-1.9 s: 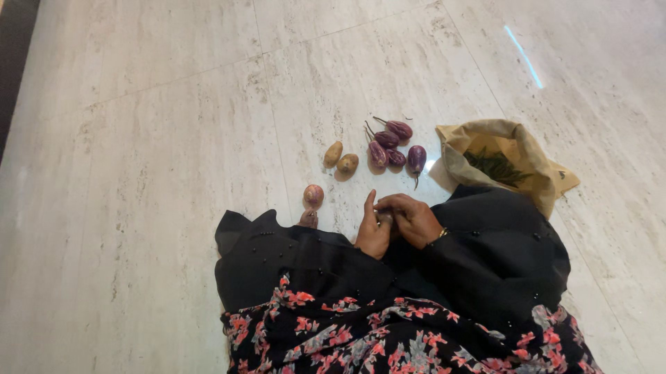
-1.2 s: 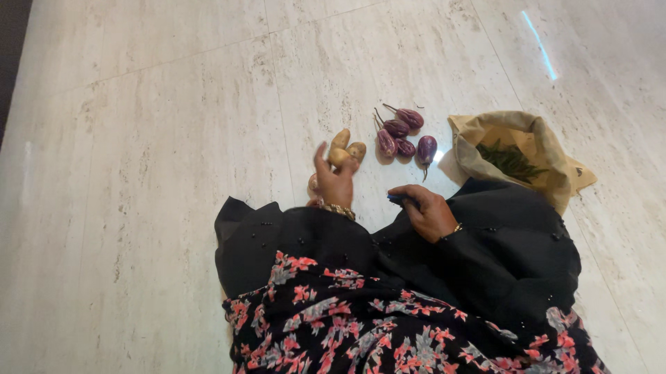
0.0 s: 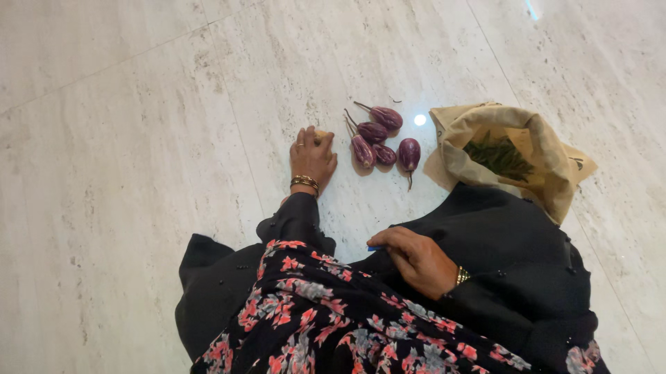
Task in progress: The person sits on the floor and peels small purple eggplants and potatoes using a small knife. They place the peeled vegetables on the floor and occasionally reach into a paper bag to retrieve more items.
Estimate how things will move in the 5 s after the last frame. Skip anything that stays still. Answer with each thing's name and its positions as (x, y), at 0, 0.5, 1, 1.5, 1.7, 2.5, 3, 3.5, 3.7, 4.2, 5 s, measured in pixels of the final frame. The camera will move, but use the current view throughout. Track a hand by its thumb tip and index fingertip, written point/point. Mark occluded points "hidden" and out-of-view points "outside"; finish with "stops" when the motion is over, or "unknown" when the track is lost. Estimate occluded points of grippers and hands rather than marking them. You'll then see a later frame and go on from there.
small round potato: (322, 135) (308, 141) stops
small blue knife: (375, 247) (375, 251) (375, 262) (384, 254) (398, 245) (456, 207) (494, 181) (413, 232) (410, 222) (389, 248) (385, 254)
green chili: hidden hidden hidden hidden hidden hidden (484, 172) (374, 235) (375, 233) (375, 231) (376, 227)
left hand: (335, 155)/(332, 131) (308, 150)/(286, 123) (287, 189)/(282, 183) (292, 185)/(270, 157) (363, 220)/(351, 190) (407, 245)/(400, 241) (397, 239)/(397, 225) (371, 248)/(377, 238) (373, 246)/(378, 241) (376, 244)/(378, 238) (373, 243)/(375, 229)
right hand: (389, 251)/(372, 243) (391, 254)/(373, 248) (390, 263)/(372, 258) (399, 255)/(378, 252) (449, 224)/(429, 220) (498, 171)/(497, 158) (494, 172)/(491, 165) (393, 235)/(391, 223) (405, 229)/(402, 214) (392, 251)/(383, 242) (389, 256)/(379, 245)

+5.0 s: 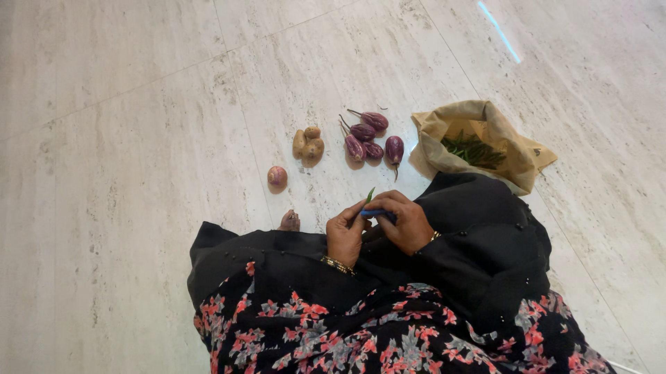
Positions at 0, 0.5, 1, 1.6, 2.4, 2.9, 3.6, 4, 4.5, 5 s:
small blue knife: (376, 213) (375, 212) (389, 209) (391, 202) (389, 206) (384, 213) (381, 215) (381, 214) (382, 213) (435, 171)
right hand: (379, 216)/(370, 204) (378, 215)/(369, 205) (377, 208)/(373, 200) (381, 205)/(379, 196) (379, 207)/(376, 196) (374, 212)/(371, 201) (372, 215)/(368, 204) (373, 215)/(369, 205) (373, 213)/(369, 204) (430, 168)/(426, 160)

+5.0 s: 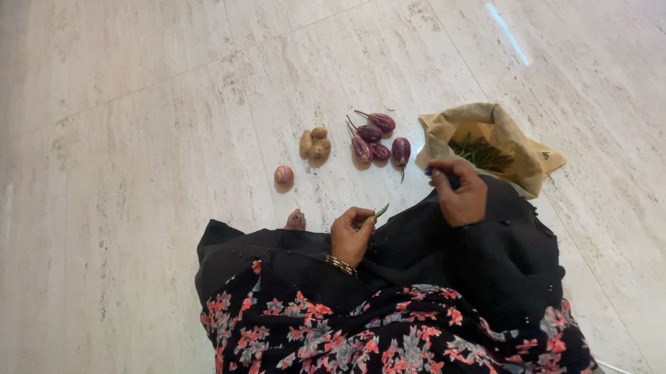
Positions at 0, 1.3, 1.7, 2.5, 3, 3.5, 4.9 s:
small blue knife: (441, 175) hidden hidden hidden (428, 193) (396, 199) (390, 202)
green chili: (381, 211) (369, 226) stops
curved green chili: hidden hidden hidden hidden (404, 185) (385, 217) (378, 208)
left hand: (374, 219)/(374, 215) (364, 213)/(364, 207) (369, 215)/(370, 211) (368, 211)/(369, 207) (372, 203)/(374, 188) (381, 216)/(388, 207) (375, 207)/(374, 204)
right hand: (436, 171)/(433, 164) (476, 167)/(463, 155) (478, 168)/(466, 158) (492, 149)/(499, 144) (410, 195)/(409, 190) (401, 204)/(387, 190) (388, 205)/(385, 194)

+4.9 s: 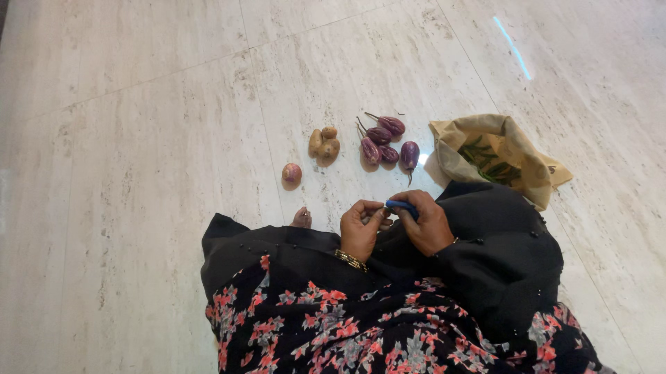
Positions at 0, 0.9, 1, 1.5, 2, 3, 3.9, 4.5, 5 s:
small blue knife: (401, 207) (386, 210) (389, 216) (393, 216) (396, 212) (394, 211) (420, 200) (417, 209) (417, 209)
green chili: (380, 229) (380, 229) (380, 229) (380, 229) (380, 229) (380, 229) (380, 229) (380, 229) (372, 200)
curved green chili: (386, 212) hidden hidden hidden hidden (382, 206) (358, 194) hidden hidden
left hand: (383, 211)/(382, 207) (380, 209)/(379, 206) (382, 209)/(381, 206) (382, 209)/(381, 206) (382, 208)/(381, 205) (380, 208)/(379, 204) (351, 194)/(352, 190) (376, 225)/(375, 220) (361, 205)/(361, 202)
right hand: (399, 209)/(396, 198) (391, 210)/(386, 205) (392, 212)/(387, 205) (391, 214)/(387, 201) (391, 212)/(389, 200) (391, 211)/(389, 202) (419, 194)/(417, 187) (411, 202)/(408, 195) (411, 203)/(408, 195)

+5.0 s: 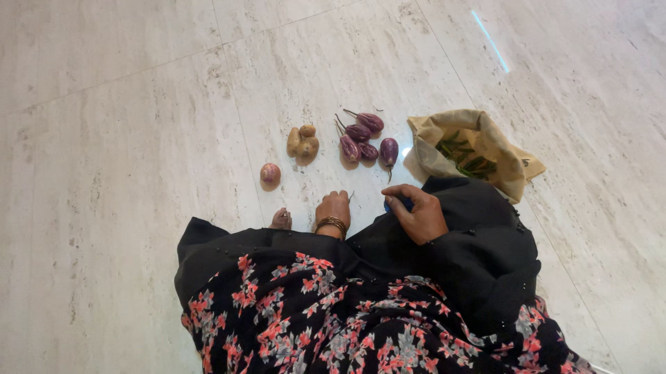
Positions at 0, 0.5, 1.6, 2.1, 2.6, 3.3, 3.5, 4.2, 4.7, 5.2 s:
small blue knife: (394, 205) (494, 157) (465, 164) hidden hidden (364, 198) (366, 196) (368, 203) stops
green chili: (351, 197) (352, 196) hidden hidden hidden (351, 217) stops
light green chili: hidden hidden hidden hidden (351, 210) (346, 202) (347, 212) (343, 197) (348, 207) (347, 205)
left hand: (343, 202)/(343, 199) (349, 209)/(343, 199) (351, 206)/(347, 196) (369, 201)/(367, 195) (344, 209)/(350, 200) (339, 202)/(341, 197) (355, 209)/(357, 203) (336, 199)/(337, 194) (349, 203)/(350, 201) (350, 203)/(351, 197)
right hand: (389, 198)/(386, 191) (494, 148)/(494, 146) (462, 151)/(465, 145) (433, 165)/(433, 158) (357, 217)/(354, 208) (365, 197)/(359, 188) (362, 197)/(365, 189) (360, 205)/(361, 199) stops

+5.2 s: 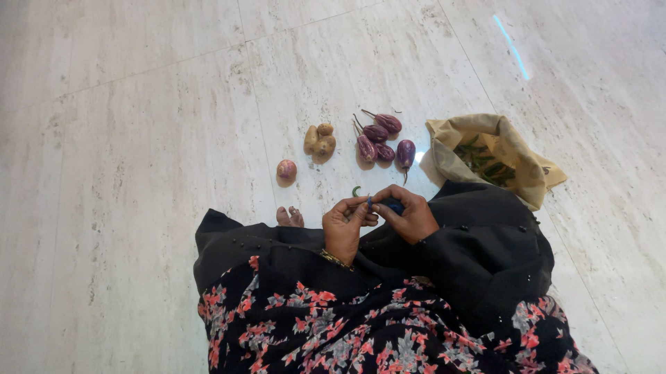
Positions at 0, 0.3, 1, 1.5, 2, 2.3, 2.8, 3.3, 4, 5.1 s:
small blue knife: (387, 206) (387, 205) (384, 208) (385, 207) (385, 205) (386, 204) (386, 205) (387, 208) (388, 207) (510, 157)
left hand: (366, 205)/(367, 199) (364, 205)/(366, 202) (352, 197)/(355, 198) (350, 196)/(354, 194) (362, 200)/(365, 195) (355, 195)/(356, 192) (355, 197)/(357, 195) (362, 200)/(365, 199) (365, 202)/(366, 202) (356, 205)/(350, 194)
right hand: (375, 208)/(377, 199) (375, 209)/(375, 201) (372, 213)/(373, 204) (373, 211)/(374, 201) (375, 207)/(376, 199) (374, 207)/(375, 197) (375, 207)/(376, 198) (373, 210)/(374, 199) (374, 210)/(375, 201) (510, 152)/(504, 149)

